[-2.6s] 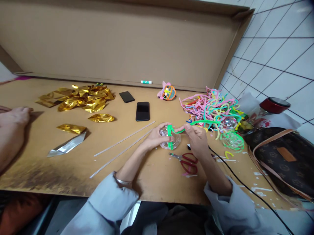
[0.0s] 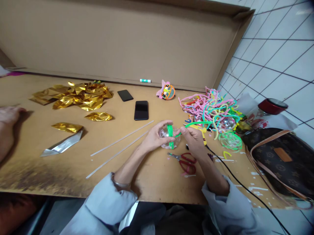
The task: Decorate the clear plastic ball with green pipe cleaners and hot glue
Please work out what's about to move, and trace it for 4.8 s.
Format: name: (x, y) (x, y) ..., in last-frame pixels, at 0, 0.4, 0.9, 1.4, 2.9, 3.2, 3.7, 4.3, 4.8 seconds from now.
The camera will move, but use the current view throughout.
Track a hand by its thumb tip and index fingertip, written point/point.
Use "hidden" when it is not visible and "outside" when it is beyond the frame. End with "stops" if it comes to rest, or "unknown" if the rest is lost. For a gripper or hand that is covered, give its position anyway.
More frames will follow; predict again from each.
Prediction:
left hand: (175, 140)/(172, 123) (175, 139)/(172, 125) (176, 140)/(173, 129) (176, 147)/(173, 129) (177, 145)/(173, 129) (176, 146)/(174, 130) (176, 148)/(175, 130) (173, 160)/(174, 131) (171, 151)/(172, 130)
right hand: (180, 127)/(175, 136) (181, 127)/(175, 135) (180, 127)/(175, 135) (182, 126)/(176, 135) (181, 127)/(176, 136) (181, 127)/(176, 135) (181, 126)/(176, 136) (180, 128)/(176, 136) (177, 135)/(175, 138)

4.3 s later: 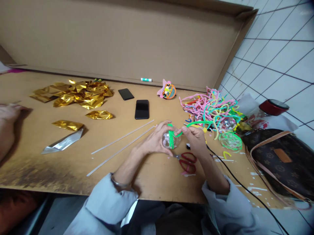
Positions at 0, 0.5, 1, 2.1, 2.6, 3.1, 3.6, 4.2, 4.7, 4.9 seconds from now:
clear plastic ball: (171, 138) (170, 137) (170, 136) (177, 140) (176, 139) (167, 135) (175, 139) (173, 138) stops
green pipe cleaner: (183, 131) (181, 134) (179, 142) (182, 154) (181, 152) (153, 119) (181, 149) (179, 145) (179, 142) (178, 141)
left hand: (173, 159)/(175, 130) (172, 150)/(173, 129) (172, 148)/(172, 129) (177, 155)/(183, 139) (177, 155)/(180, 136) (154, 144)/(166, 121) (177, 156)/(178, 132) (174, 151)/(178, 135) (173, 148)/(177, 132) (174, 147)/(177, 133)
right hand: (181, 127)/(176, 135) (178, 135)/(176, 137) (175, 144)/(172, 143) (193, 122)/(175, 126) (190, 128)/(175, 127) (197, 122)/(179, 118) (194, 122)/(174, 124) (186, 127)/(173, 127) stops

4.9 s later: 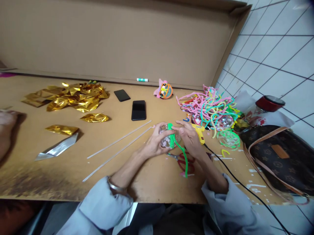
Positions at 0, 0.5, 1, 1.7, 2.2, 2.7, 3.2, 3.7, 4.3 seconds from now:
right hand: (180, 129)/(170, 129) (181, 129)/(169, 129) (178, 130)/(170, 127) (181, 128)/(171, 129) (180, 124)/(170, 122) (196, 143)/(196, 141) (206, 148)/(204, 150) (198, 142)/(195, 143) (205, 134)/(200, 132)

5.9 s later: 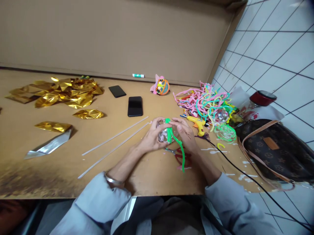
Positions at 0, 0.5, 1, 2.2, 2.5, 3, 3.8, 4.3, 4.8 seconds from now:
green pipe cleaner: (174, 136) (174, 135) (173, 132) (175, 132) (175, 133) (175, 133) (173, 131) (173, 130) (171, 122)
yellow hot glue gun: (198, 123) (198, 123) (198, 123) (198, 123) (198, 123) (198, 123) (195, 120) (195, 122) (200, 113)
left hand: (170, 142)/(172, 127) (171, 143)/(171, 126) (170, 140)/(169, 123) (171, 144)/(171, 125) (171, 144)/(169, 119) (171, 144)/(172, 125) (171, 142)/(169, 122) (171, 143)/(169, 122) (171, 142)/(166, 120)
right hand: (179, 125)/(168, 123) (178, 127)/(169, 123) (183, 126)/(178, 133) (173, 132)/(170, 134) (172, 134)/(170, 134) (173, 133)/(170, 133) (198, 119)/(199, 117) (195, 124)/(202, 120) (196, 119)/(211, 109)

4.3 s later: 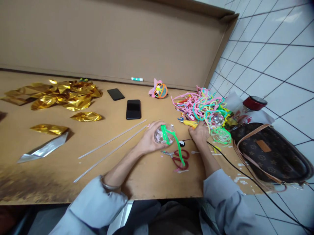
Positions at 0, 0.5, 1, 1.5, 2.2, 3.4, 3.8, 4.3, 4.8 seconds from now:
green pipe cleaner: (171, 133) (168, 125) (167, 122) (168, 124) stops
yellow hot glue gun: (192, 125) (197, 117) (188, 120) stops
right hand: (192, 127)/(199, 123) (192, 122)/(207, 112) (186, 126)/(194, 115) (185, 126)/(190, 122) stops

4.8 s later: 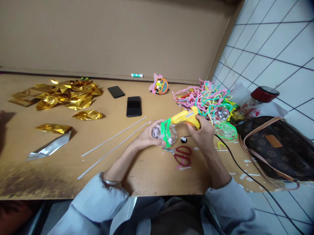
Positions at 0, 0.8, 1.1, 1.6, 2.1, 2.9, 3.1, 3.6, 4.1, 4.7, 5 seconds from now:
yellow hot glue gun: (188, 116) (188, 116) (188, 117) (189, 116) (189, 117) (189, 117) (189, 117) (189, 116) (189, 116) (193, 117) (194, 122)
right hand: (188, 122)/(191, 119) (189, 123)/(191, 119) (189, 123)/(192, 119) (189, 123)/(192, 119) (189, 123)/(192, 119) (189, 123)/(192, 119) (190, 123)/(192, 119) (190, 123)/(192, 119) (190, 123)/(192, 119) (190, 123)/(195, 126) (193, 124)/(197, 126)

